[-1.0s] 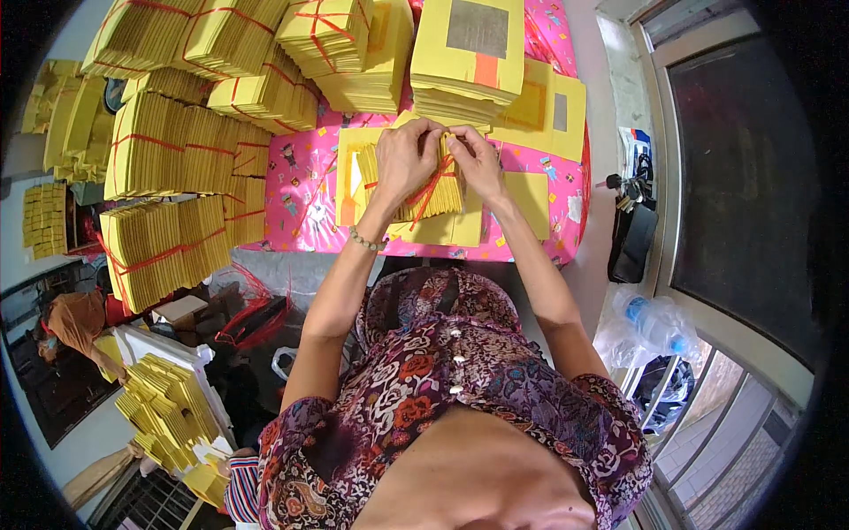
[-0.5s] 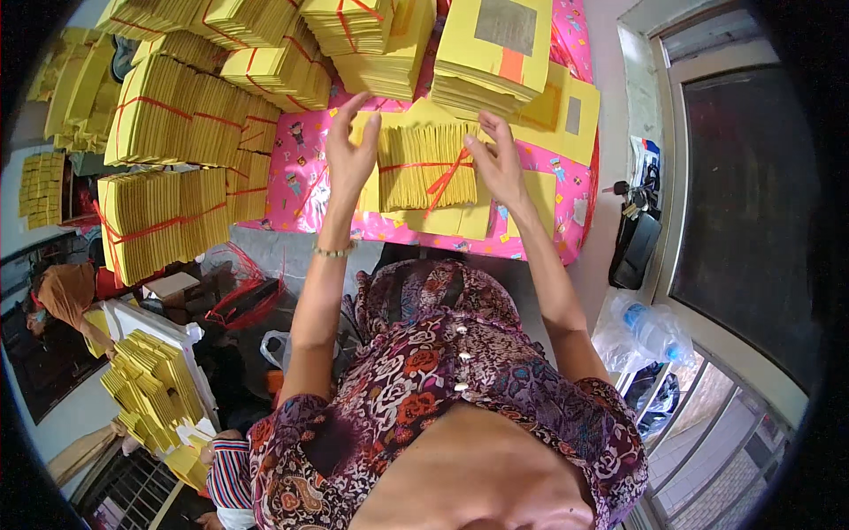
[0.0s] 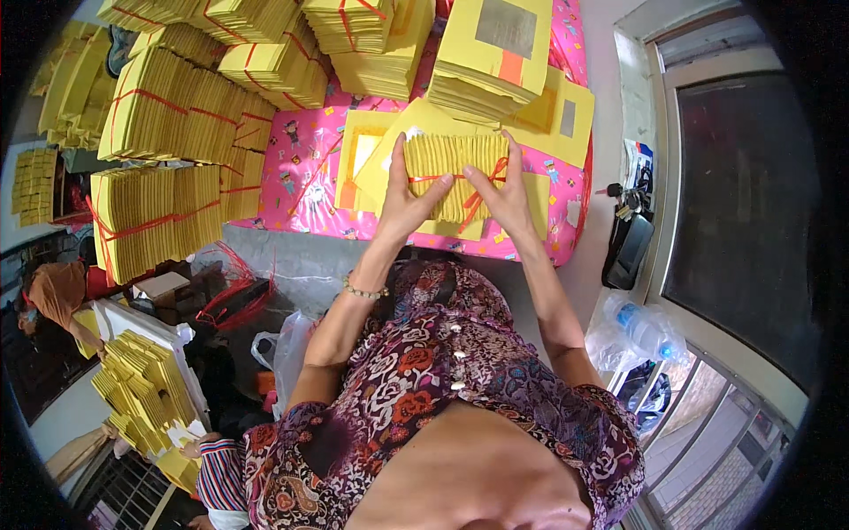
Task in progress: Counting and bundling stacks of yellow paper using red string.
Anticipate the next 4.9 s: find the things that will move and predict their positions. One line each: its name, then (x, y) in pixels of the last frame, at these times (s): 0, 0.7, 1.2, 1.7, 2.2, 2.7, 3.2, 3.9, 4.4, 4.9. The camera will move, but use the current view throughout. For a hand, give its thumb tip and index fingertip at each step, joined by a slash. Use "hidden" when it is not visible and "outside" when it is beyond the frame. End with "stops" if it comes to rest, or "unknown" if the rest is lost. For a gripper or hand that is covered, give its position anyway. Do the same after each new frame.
left hand: (449, 179)/(405, 138) (436, 162)/(418, 140) (440, 157)/(425, 134) (435, 231)/(412, 184) (427, 223)/(413, 190) (402, 194)/(393, 176) (449, 145)/(429, 135) (380, 146)/(404, 153) (412, 199)/(394, 160) (438, 147)/(403, 119)
right hand: (465, 171)/(502, 135) (466, 152)/(487, 117) (450, 148)/(454, 125) (429, 167)/(429, 130) (424, 178)/(418, 138) (509, 136)/(520, 113) (458, 138)/(460, 127) (501, 138)/(478, 139) (493, 193)/(490, 158) (464, 141)/(468, 125)

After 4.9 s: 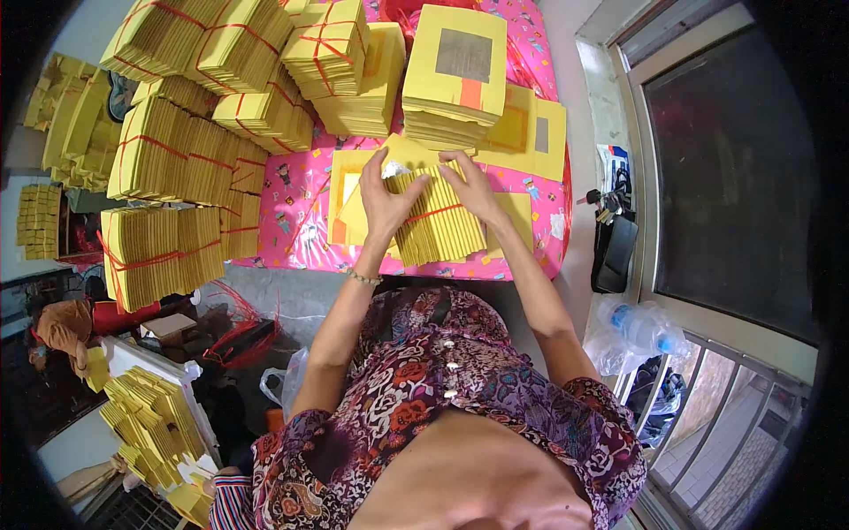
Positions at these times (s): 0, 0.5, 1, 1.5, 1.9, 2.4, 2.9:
bundle of folded yellow paper tied with red string: (432, 215) (435, 215) (430, 218) (421, 220) (422, 215) (327, 216) (281, 219)
left hand: (418, 177)/(384, 154) (441, 174)/(428, 167) (429, 177)/(413, 169) (399, 176)/(380, 162) (368, 208)/(384, 208) (278, 263)/(317, 234) (276, 257)/(297, 238)
right hand: (442, 169)/(445, 153) (452, 168)/(449, 164) (440, 174)/(443, 163) (439, 175)/(446, 159) (442, 205)/(440, 196) (353, 255)/(319, 220) (290, 255)/(264, 241)

